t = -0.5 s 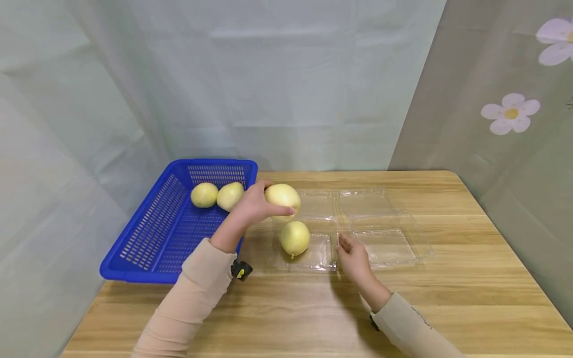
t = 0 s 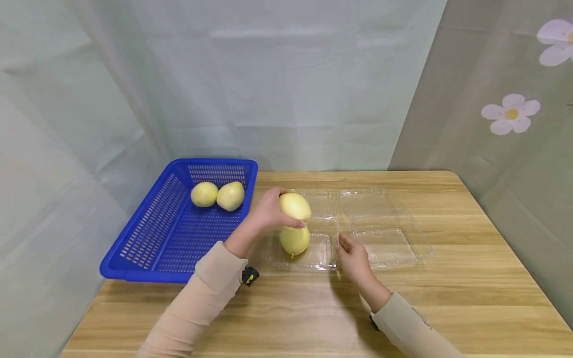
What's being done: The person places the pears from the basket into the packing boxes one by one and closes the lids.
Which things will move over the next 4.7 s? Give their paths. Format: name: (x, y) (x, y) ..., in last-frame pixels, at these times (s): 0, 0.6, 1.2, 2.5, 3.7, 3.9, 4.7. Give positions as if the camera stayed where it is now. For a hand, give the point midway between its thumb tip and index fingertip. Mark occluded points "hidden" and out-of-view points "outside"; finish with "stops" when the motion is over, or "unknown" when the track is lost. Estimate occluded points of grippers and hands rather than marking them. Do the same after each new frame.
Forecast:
pale yellow pear: (294, 209) (304, 220) (312, 225) (322, 238) (323, 245) stops
left hand: (285, 208) (296, 221) (304, 226) (315, 239) (317, 247) (317, 246) (322, 243)

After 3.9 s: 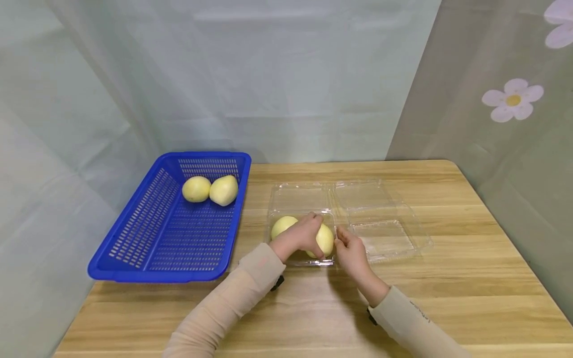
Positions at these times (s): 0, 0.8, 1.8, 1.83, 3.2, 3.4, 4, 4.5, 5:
left hand: (314, 240) (319, 237) (308, 216) (306, 214) (258, 186) (260, 186) (262, 188) stops
right hand: (328, 235) (328, 234) (328, 234) (328, 234) (326, 197) stops

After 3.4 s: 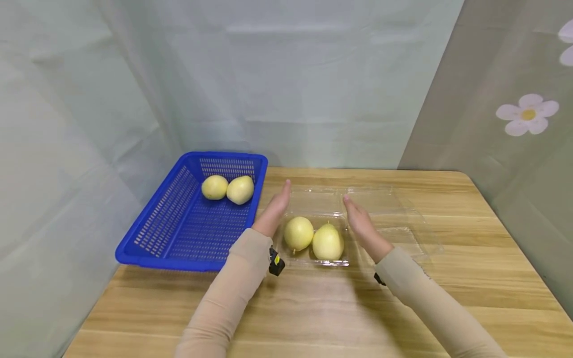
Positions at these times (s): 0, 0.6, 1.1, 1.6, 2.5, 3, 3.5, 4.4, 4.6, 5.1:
left hand: (275, 187) (277, 189) (278, 190) (277, 191) (275, 188) (273, 185) (270, 183) (267, 178) (268, 179) (268, 183)

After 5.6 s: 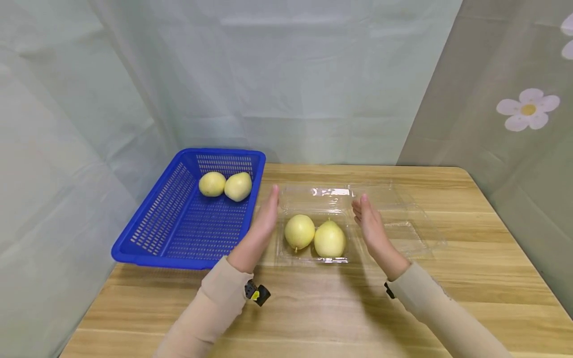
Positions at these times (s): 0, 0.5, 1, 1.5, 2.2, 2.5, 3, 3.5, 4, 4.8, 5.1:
left hand: (264, 188) (265, 201) (266, 213) (267, 224) (268, 235) (267, 239) (267, 243) (274, 256) stops
right hand: (351, 199) (350, 206) (346, 218) (343, 229) (343, 238) (342, 242) (343, 245) (338, 256) (334, 258) stops

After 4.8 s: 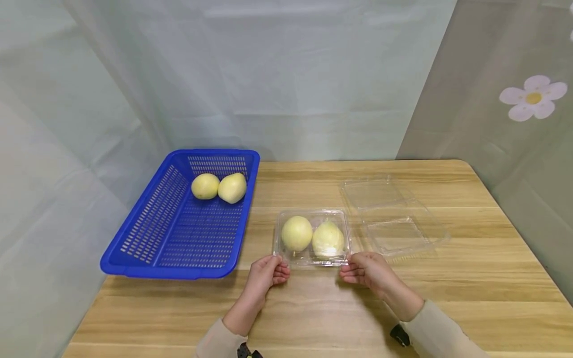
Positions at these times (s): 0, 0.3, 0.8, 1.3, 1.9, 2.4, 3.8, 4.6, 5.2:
pale yellow pear: (328, 241) (328, 241) (329, 242) (328, 242) (328, 242) (328, 241) (320, 229) (315, 217) (314, 211)
pale yellow pear: (296, 233) (296, 233) (297, 234) (297, 234) (297, 234) (298, 233) (290, 221) (287, 210) (287, 203)
clear plastic clamshell box: (312, 238) (312, 238) (312, 239) (311, 239) (312, 239) (312, 238) (305, 226) (301, 214) (299, 207)
left hand: (275, 264) (275, 264) (275, 265) (275, 265) (268, 256) (268, 251) (266, 240) (264, 225) (264, 218)
right hand: (336, 262) (336, 263) (335, 262) (335, 262) (338, 261) (341, 250) (325, 239) (319, 227) (317, 221)

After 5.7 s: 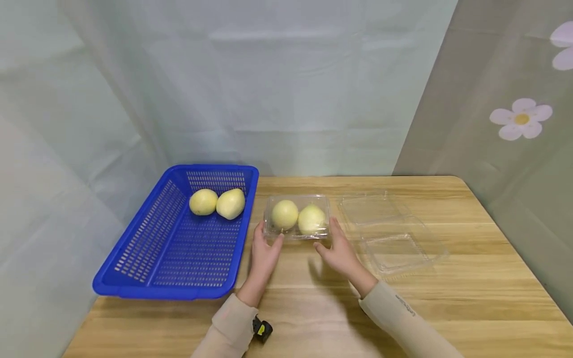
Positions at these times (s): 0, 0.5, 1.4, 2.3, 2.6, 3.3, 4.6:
pale yellow pear: (312, 221) (309, 215) (307, 211) stops
clear plastic clamshell box: (298, 218) (294, 213) (293, 208) stops
left hand: (261, 229) (259, 222) (258, 217) (259, 215) (259, 216) (276, 223) (338, 244)
right hand: (314, 231) (310, 226) (308, 221) (308, 220) (309, 218) (323, 223) (432, 230)

